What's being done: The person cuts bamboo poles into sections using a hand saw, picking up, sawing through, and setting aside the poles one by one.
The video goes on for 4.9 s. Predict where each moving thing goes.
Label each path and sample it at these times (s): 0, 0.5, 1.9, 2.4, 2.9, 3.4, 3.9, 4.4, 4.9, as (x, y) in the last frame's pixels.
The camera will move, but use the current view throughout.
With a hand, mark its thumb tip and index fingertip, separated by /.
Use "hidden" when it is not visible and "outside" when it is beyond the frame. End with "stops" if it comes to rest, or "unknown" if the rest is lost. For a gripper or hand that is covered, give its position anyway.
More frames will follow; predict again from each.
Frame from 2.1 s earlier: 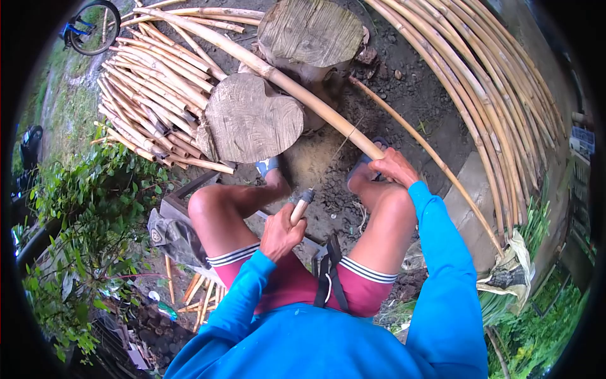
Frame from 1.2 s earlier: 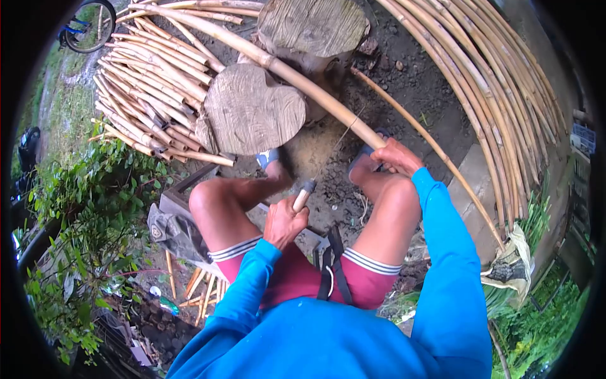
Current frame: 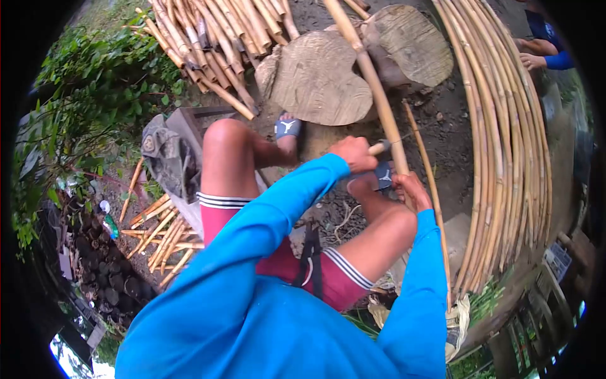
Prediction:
hand saw with wooden handle: (386, 145) (336, 177) (312, 106) (330, 115) (352, 131) (344, 133) (346, 131) (332, 121) (308, 121)
long bamboo pole: (371, 78) (374, 84) (374, 81) (369, 71) (364, 64) (367, 70) (368, 73) (366, 44) (346, 23)
left hand: (366, 159)/(359, 158) (315, 198)/(307, 193) (307, 143)/(296, 145) (323, 147)/(315, 149) (335, 161)/(327, 154) (330, 165)/(320, 158) (331, 161)/(321, 155) (320, 148)/(318, 140) (300, 147)/(306, 144)
right hand: (391, 181)/(395, 186) (393, 180)/(395, 183) (406, 195)/(413, 191) (401, 180)/(396, 189) (395, 182)/(399, 194) (389, 184)/(394, 194) (390, 181)/(386, 180) (394, 174)/(407, 179) (402, 163)/(418, 169)

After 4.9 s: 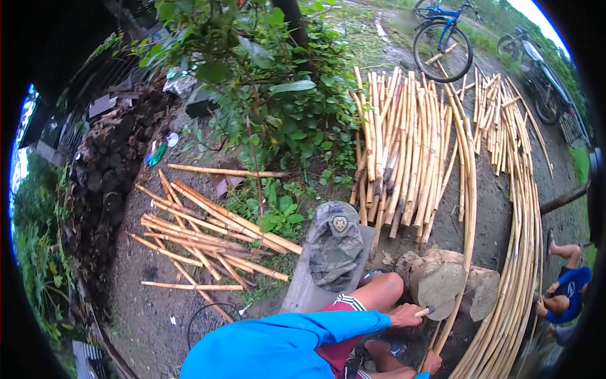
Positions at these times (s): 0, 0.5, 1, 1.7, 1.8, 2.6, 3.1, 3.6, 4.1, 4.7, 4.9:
hand saw with wooden handle: (430, 310) (422, 313) (418, 315) (426, 312) (429, 314) (431, 333) (430, 338) (426, 341) (423, 344) stops
long bamboo pole: (467, 261) (468, 259) (468, 257) (460, 288) (457, 294) (450, 305) (448, 312) stops
left hand: (418, 319)/(416, 317) (410, 324)/(406, 322) (407, 327)/(403, 321) (411, 326)/(411, 317) (415, 328)/(413, 319) (413, 339)/(415, 334) (417, 345)/(414, 339) (415, 345)/(411, 340) (413, 348)/(408, 342) stops
right hand: (431, 351)/(434, 358) (430, 348)/(435, 351) (429, 348)/(433, 352) (425, 359)/(427, 363) (425, 359)/(426, 363) (422, 361)/(424, 367) (423, 357)/(422, 361) (424, 359)/(422, 361) stops

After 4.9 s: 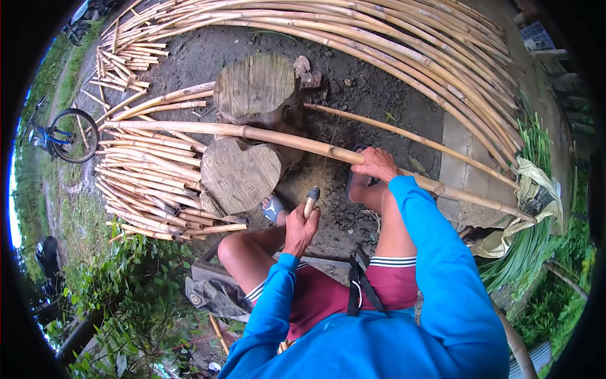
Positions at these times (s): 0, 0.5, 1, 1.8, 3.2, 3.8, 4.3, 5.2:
hand saw with wooden handle: (315, 189) (311, 205) (317, 192) (320, 183) (307, 214) (318, 177) (304, 218) (320, 162)
left hand: (317, 210)/(310, 215) (312, 227)/(309, 225) (318, 211)/(312, 213) (315, 209)/(312, 210) (309, 226)/(304, 234) (317, 197)/(311, 206) (307, 232)/(304, 238) (321, 188)/(312, 193)

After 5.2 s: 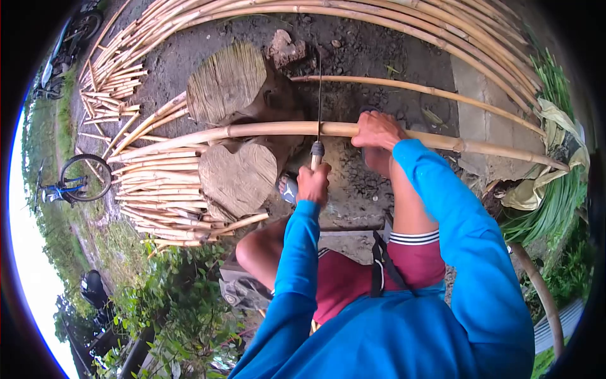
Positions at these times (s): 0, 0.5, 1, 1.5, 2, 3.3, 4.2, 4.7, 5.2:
hand saw with wooden handle: (318, 142) (316, 188) (313, 207) (314, 172) (294, 194) hidden (265, 184) (211, 231) (188, 233)
long bamboo pole: (279, 128) (277, 130) (276, 130) (217, 127) stops
cut bamboo section with dark end: hidden hidden hidden (432, 137) (439, 140) (157, 241) (274, 210) (223, 200) (158, 180)
left hand: (324, 170)/(318, 176) (323, 207)/(321, 211) (318, 224)/(318, 230) (318, 190)/(317, 197) (296, 212)/(295, 213) (305, 210)/(313, 215) (279, 214)/(286, 216) (205, 227)/(209, 229) (200, 232)/(205, 232)
right hand: (362, 141)/(367, 134) (358, 139)/(365, 130) (353, 138)/(363, 127) (351, 146)/(358, 135) (374, 141)/(379, 126) (179, 256)/(188, 235) (462, 201)/(476, 182) (389, 245)/(400, 229) (203, 179)/(213, 172)

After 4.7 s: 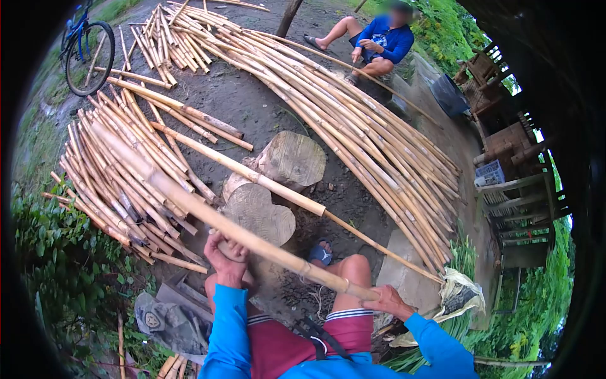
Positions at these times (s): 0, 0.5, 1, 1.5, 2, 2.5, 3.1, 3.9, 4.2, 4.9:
hand saw with wooden handle: (223, 241) (186, 225) (191, 218) (188, 216) (205, 208) (250, 205) (239, 240) (112, 256) (163, 241) (185, 323)
long bamboo pole: (241, 170) (241, 170) (241, 170) (226, 161) (247, 176) (293, 213) (211, 201) (99, 189) hidden hidden
cut bamboo section with dark end: (227, 227) (220, 161) (242, 167) (232, 163) (255, 168) (331, 216) (261, 192) (160, 201) (197, 241) (171, 263)
left hand: (218, 234)/(225, 238) (201, 233)/(208, 238) (203, 227)/(209, 232) (200, 225)/(208, 230) (222, 225)/(226, 227) (270, 229)/(273, 227) (276, 260)/(286, 256) (136, 264)/(141, 261) (182, 248)/(185, 245) (257, 346)/(256, 337)
right hand: (363, 306)/(367, 300) (277, 201)/(285, 203) (288, 196)/(301, 188) (295, 207)/(307, 199) (330, 212)/(322, 222) (374, 252)/(359, 267) (360, 327)/(357, 306) (207, 244)/(206, 245) (272, 309)/(271, 301) (371, 288)/(375, 277)

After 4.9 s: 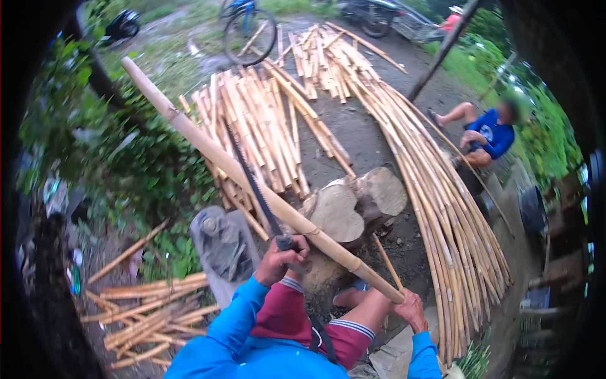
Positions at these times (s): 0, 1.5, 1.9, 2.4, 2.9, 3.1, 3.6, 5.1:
hand saw with wooden handle: (265, 208) (362, 288) (178, 297) (135, 321) (117, 329) (129, 304) (240, 233) (326, 226)
cut bamboo section with dark end: (265, 194) (254, 227) (205, 279) (175, 310) (145, 304) (145, 304) hidden hidden
left hand: (295, 258)/(298, 255) (358, 337)/(374, 317) (221, 324)/(233, 315) (154, 318)/(155, 317) (129, 327)/(129, 325) (149, 307)/(152, 307) (267, 273)/(269, 277) (320, 272)/(321, 264)
right hand: (390, 307)/(398, 301) (418, 317)/(424, 314) (371, 284)/(378, 276) (261, 316)/(271, 307) (218, 309)/(216, 294) (295, 290)/(296, 288) (370, 278)/(366, 278) (330, 298)/(333, 297)

